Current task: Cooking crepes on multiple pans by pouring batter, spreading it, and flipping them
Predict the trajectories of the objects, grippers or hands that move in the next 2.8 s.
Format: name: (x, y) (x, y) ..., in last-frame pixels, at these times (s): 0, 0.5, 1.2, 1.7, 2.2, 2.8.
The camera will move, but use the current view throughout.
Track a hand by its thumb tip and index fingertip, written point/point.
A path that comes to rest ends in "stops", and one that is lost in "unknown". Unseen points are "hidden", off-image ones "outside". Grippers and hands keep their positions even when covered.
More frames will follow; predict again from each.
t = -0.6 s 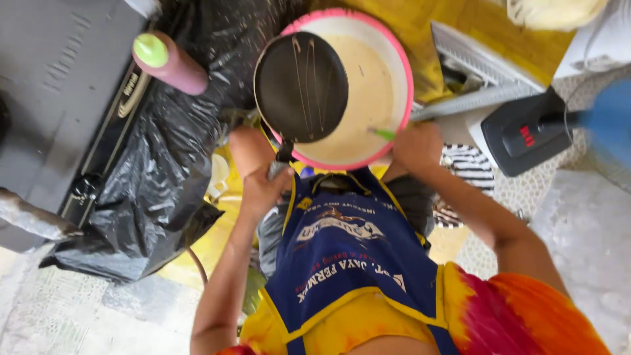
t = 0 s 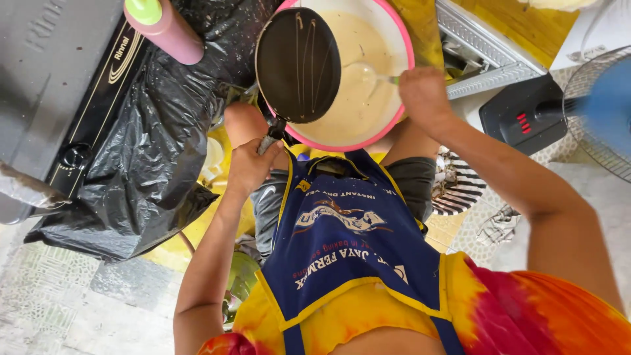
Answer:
small black frying pan: (298, 67) (303, 46) (294, 37) (346, 27) (364, 62) (344, 45)
white ladle with green handle: (380, 78) (392, 81) (364, 11) (365, 50) (402, 50) (402, 55)
left hand: (284, 144)/(273, 160) (282, 112)/(266, 129) (279, 112)/(289, 129) (320, 88)/(323, 110) (326, 129)/(318, 139) (318, 126)/(309, 137)
right hand: (414, 86)/(412, 88) (456, 102)/(450, 82) (436, 70)/(431, 38) (430, 99)/(427, 71) (440, 102)/(448, 80) (454, 109)/(460, 87)

